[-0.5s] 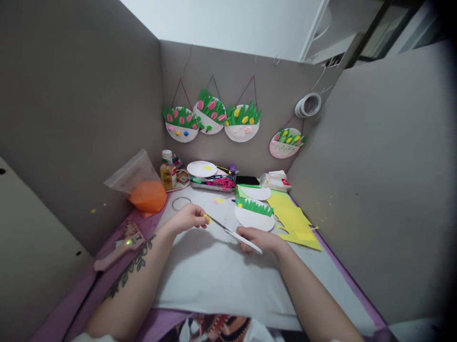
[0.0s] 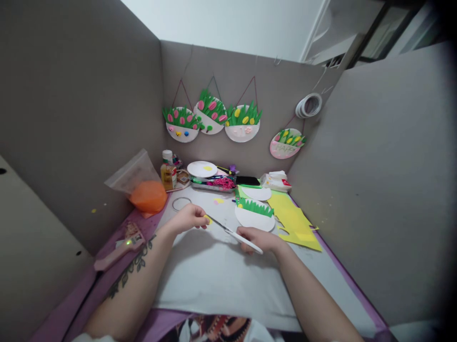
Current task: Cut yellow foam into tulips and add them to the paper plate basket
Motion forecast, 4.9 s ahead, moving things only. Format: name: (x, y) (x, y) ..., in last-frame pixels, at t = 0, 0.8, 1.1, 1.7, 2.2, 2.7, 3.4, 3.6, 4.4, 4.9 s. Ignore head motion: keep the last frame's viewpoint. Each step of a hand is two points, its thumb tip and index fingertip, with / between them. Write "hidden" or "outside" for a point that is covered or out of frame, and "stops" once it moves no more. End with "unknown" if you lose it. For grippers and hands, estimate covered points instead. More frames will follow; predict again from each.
white-handled scissors: (233, 234) (230, 220) (239, 212) (225, 225) (225, 226) (225, 226) (229, 229) (230, 230) (233, 226) (226, 227)
yellow foam tulip piece: (208, 220) (218, 224) (221, 216) (209, 210) (210, 212) (210, 212) (209, 220) (209, 222) (209, 219) (210, 211)
left hand: (208, 221)/(206, 225) (219, 225)/(217, 229) (224, 217)/(222, 221) (212, 208)/(211, 212) (212, 210)/(211, 214) (212, 210)/(210, 215) (210, 218)/(207, 224) (211, 220)/(208, 225) (210, 219)/(208, 222) (213, 209)/(211, 213)
right hand: (247, 252)/(242, 244) (221, 225)/(230, 222) (223, 219)/(233, 218) (226, 245)/(228, 236) (228, 246)/(229, 237) (226, 243)/(228, 239) (240, 248)/(236, 241) (242, 249)/(238, 241) (243, 242)/(240, 235) (229, 247)/(227, 238)

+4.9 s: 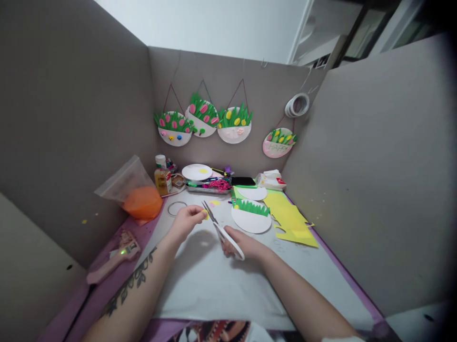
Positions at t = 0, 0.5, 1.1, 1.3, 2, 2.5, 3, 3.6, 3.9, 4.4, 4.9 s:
white-handled scissors: (221, 230) (220, 231) (221, 232) (221, 231) (219, 232) (220, 229) (288, 207) (288, 214) stops
yellow foam tulip piece: (206, 215) (205, 216) (205, 218) (205, 218) (205, 214) (204, 214) (208, 214) (206, 211) (201, 208) (193, 202) (188, 199)
left hand: (208, 213)/(206, 217) (207, 214)/(205, 219) (206, 216)/(203, 221) (205, 216)/(203, 222) (206, 212)/(204, 217) (206, 211)/(204, 215) (210, 212)/(208, 215) (206, 210)/(207, 211) (204, 208)/(204, 210) (193, 202)/(192, 204) (189, 200)/(189, 201)
right hand: (226, 251)/(224, 241) (226, 251)/(224, 243) (223, 250)/(224, 245) (226, 250)/(226, 245) (219, 251)/(222, 244) (222, 245)/(226, 239) (286, 213)/(293, 214) (209, 214)/(209, 214) (208, 207)/(207, 211) (198, 238)/(193, 227) (203, 214)/(199, 204)

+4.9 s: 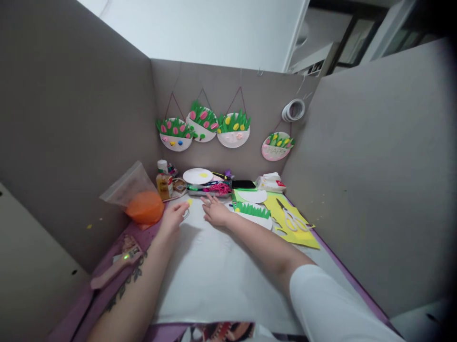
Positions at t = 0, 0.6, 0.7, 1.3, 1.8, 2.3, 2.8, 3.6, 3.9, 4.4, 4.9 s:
yellow foam tulip piece: (189, 202) (200, 207) (201, 220) (200, 231) stops
thin tape roll: (179, 212) (179, 212) (179, 212) (193, 217) (199, 217) (200, 217) (196, 209) (181, 213) stops
left hand: (190, 203)/(190, 204) (188, 207)/(188, 209) (181, 210)/(180, 211) (187, 209)/(186, 211) (200, 211)/(198, 216) (200, 212)/(201, 213) (187, 206)/(187, 205) (200, 233)/(201, 228) (197, 228)/(197, 227) (202, 216)/(203, 216) (201, 213)/(202, 219)
right hand: (204, 217)/(199, 208) (202, 205)/(202, 208) (202, 215)/(202, 218) (199, 220)/(199, 212) (205, 209)/(200, 206) (206, 210)/(202, 209) (211, 206)/(208, 208) (204, 231)/(199, 216) (203, 232)/(200, 217) (206, 213)/(210, 205) (207, 212)/(208, 212)

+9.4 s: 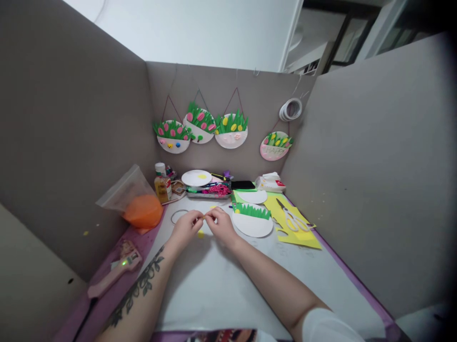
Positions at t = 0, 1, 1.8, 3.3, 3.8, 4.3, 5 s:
yellow foam tulip piece: (201, 235) (201, 235) (201, 235) (201, 235) (204, 235) (202, 219) (204, 216)
left hand: (201, 220)/(204, 221) (200, 218)/(202, 221) (201, 214)/(202, 214) (199, 215)/(199, 214) (201, 236)/(202, 232) (199, 222)/(204, 220) (202, 217)/(203, 213)
right hand: (208, 217)/(204, 218) (205, 220)/(202, 219) (212, 211)/(211, 212) (211, 212)/(212, 213) (211, 217)/(212, 219) (212, 218)/(212, 219) (209, 218)/(209, 218)

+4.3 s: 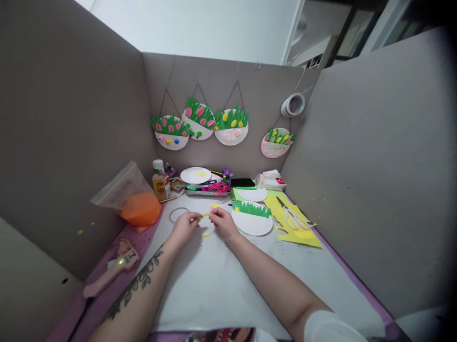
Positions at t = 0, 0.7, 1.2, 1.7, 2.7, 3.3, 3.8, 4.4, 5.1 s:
yellow foam tulip piece: (201, 218) (203, 214) (204, 213) (204, 214) (204, 212) (203, 213) (203, 226) (199, 229) (199, 229)
thin tape roll: (179, 215) (179, 215) (179, 215) (179, 215) (179, 215) (179, 215) (180, 214) (201, 215) (206, 217)
left hand: (198, 220)/(203, 218) (201, 215)/(202, 211) (205, 217)/(204, 216) (206, 217)/(205, 219) (203, 213)/(204, 217) (202, 213)/(201, 217) (184, 218)/(186, 220) (196, 216)/(195, 219) (202, 218)/(200, 222)
right hand: (210, 216)/(211, 217) (207, 216)/(207, 216) (209, 215)/(209, 216) (209, 215)/(209, 216) (209, 212)/(208, 211) (213, 209)/(212, 212) (206, 219)/(204, 222) (206, 214)/(204, 206) (207, 213)/(205, 214)

